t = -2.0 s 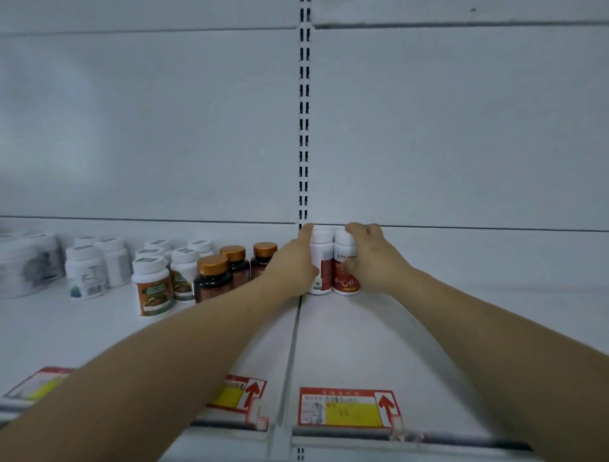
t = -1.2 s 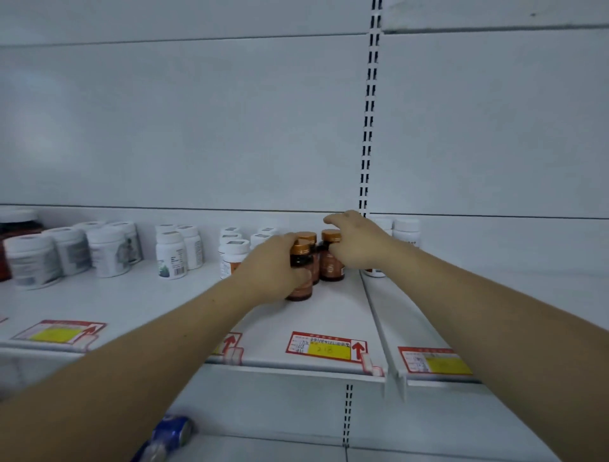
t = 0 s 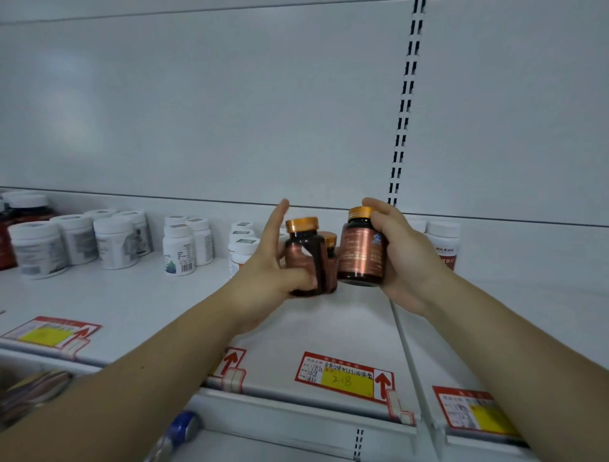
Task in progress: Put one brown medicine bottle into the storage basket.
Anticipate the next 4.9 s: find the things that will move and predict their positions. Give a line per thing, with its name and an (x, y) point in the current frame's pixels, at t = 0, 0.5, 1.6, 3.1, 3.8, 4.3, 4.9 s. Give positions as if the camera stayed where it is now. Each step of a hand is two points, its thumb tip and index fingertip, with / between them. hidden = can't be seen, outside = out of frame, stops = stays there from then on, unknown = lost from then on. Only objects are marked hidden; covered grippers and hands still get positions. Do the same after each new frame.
brown medicine bottle with orange cap: (306, 256) (308, 286) stops
brown medicine bottle with orange cap: (362, 247) (377, 246) (371, 232) (366, 285) stops
brown medicine bottle with orange cap: (329, 260) (329, 260) (329, 260) (357, 200) (394, 206) (398, 207) (376, 202)
left hand: (316, 281)/(301, 202) (322, 302)/(322, 241) stops
right hand: (365, 214)/(357, 199) (357, 227)/(361, 203) (353, 252)/(367, 181) (359, 168)/(351, 151) (386, 177)/(364, 173) (387, 171)/(365, 183) (362, 200)/(375, 151)

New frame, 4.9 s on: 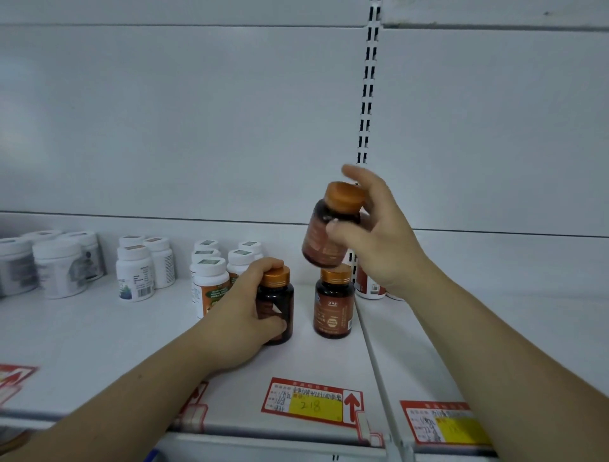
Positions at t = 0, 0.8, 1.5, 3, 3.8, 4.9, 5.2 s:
brown medicine bottle with orange cap: (275, 305) (273, 307) (272, 306) (273, 292) outside outside outside
brown medicine bottle with orange cap: (334, 301) (334, 301) (326, 291) (313, 272) hidden hidden hidden
brown medicine bottle with orange cap: (333, 226) (294, 262) (268, 273) (268, 273) hidden hidden hidden
left hand: (286, 319)/(284, 260) (286, 320)/(285, 261) (285, 319)/(285, 261) (282, 304)/(282, 248) outside outside outside
right hand: (325, 218)/(336, 170) (290, 250)/(289, 223) (297, 287)/(291, 241) (295, 251)/(311, 217) outside outside outside

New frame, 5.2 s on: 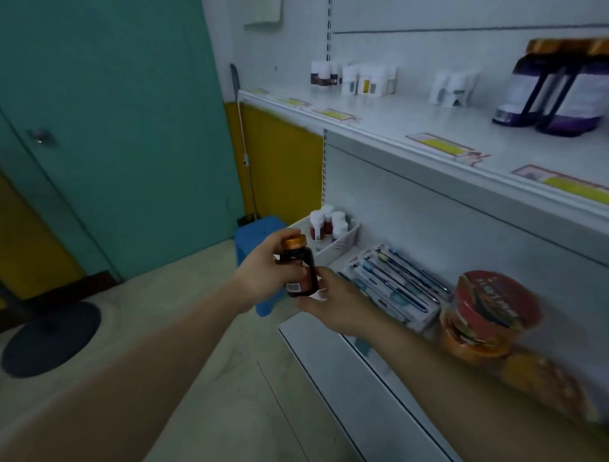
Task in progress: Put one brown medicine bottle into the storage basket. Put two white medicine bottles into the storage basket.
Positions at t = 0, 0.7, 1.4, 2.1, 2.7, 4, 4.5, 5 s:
brown medicine bottle with orange cap: (298, 266) (304, 213) (324, 236) hidden hidden hidden hidden hidden
left hand: (304, 271)/(302, 233) (305, 218)/(312, 200) (322, 235)/(338, 221) (304, 229)/(319, 224) outside unknown
right hand: (292, 293)/(300, 273) (301, 238)/(316, 232) (304, 241)/(327, 238) (321, 228)/(349, 226) unknown

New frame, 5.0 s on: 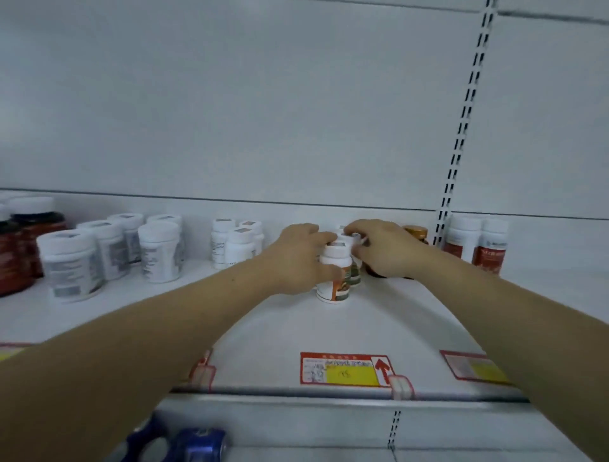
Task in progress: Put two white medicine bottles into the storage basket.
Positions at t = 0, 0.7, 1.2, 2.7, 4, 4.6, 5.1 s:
white medicine bottle with orange and green label: (334, 272) (328, 280) (323, 252) (305, 250) (320, 284) stops
white medicine bottle with orange and green label: (350, 259) (356, 270) (365, 252) (364, 247) (357, 272) (359, 272) (368, 239)
white medicine bottle with orange and green label: (318, 262) (318, 262) (318, 262) (318, 262) (310, 247) (314, 246) (292, 200)
left hand: (348, 269)/(335, 239) (320, 267)/(339, 246) (319, 257)/(323, 220) (301, 230)/(318, 217) (322, 232)/(320, 227) (320, 234)/(322, 229) (278, 170)/(290, 165)
right hand: (351, 244)/(343, 230) (348, 244)/(339, 235) (367, 217)/(352, 217) (363, 217)/(346, 223) (347, 271)/(341, 244) (349, 272)/(342, 246) (362, 217)/(357, 211)

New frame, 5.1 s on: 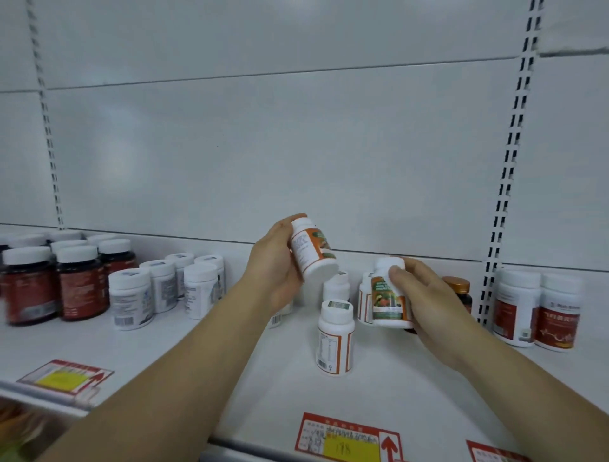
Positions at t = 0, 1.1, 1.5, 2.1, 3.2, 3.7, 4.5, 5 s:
white medicine bottle with orange and green label: (391, 292) (400, 292) (397, 295) (397, 296) (383, 337) stops
white medicine bottle with orange and green label: (313, 250) (310, 256) (304, 251) (310, 247) (304, 312) (300, 324) (299, 335) (299, 335)
white medicine bottle with orange and green label: (336, 287) (336, 287) (336, 287) (336, 287) (336, 287) (336, 287) (336, 286) (321, 229)
left hand: (300, 221)/(310, 218) (300, 231)/(329, 249) (292, 225)/(326, 239) (300, 238)/(330, 240) (304, 308)/(316, 278) (301, 329)/(310, 299) (343, 285)/(347, 268) (314, 201)/(324, 197)
right hand: (385, 269)/(380, 262) (395, 264)/(377, 270) (388, 267)/(378, 268) (386, 267)/(373, 273) (369, 325)/(358, 299) (371, 323)/(363, 301) stops

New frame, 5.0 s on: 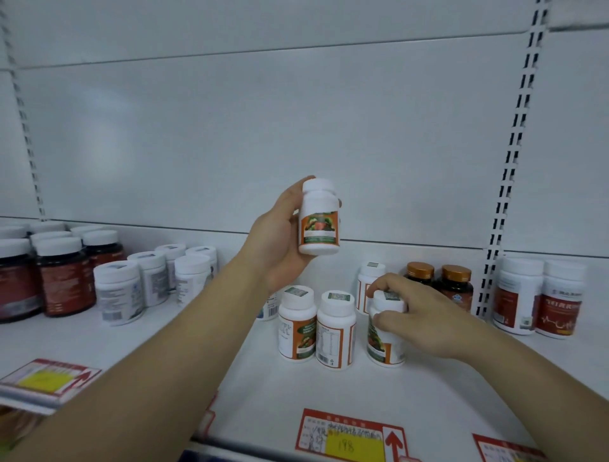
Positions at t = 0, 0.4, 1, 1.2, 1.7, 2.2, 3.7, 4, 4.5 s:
white medicine bottle with orange and green label: (386, 328) (391, 309) (385, 262) (259, 303) outside outside outside outside outside
white medicine bottle with orange and green label: (319, 217) (321, 235) (299, 282) (167, 334) outside outside outside outside outside
left hand: (311, 188)/(322, 183) (301, 198)/(334, 193) (281, 249)/(313, 227) (133, 300)/(171, 262) outside outside outside outside outside
right hand: (370, 315)/(362, 293) (376, 282)/(372, 257) (383, 205)/(362, 202) (244, 232)/(224, 236) outside outside outside outside outside

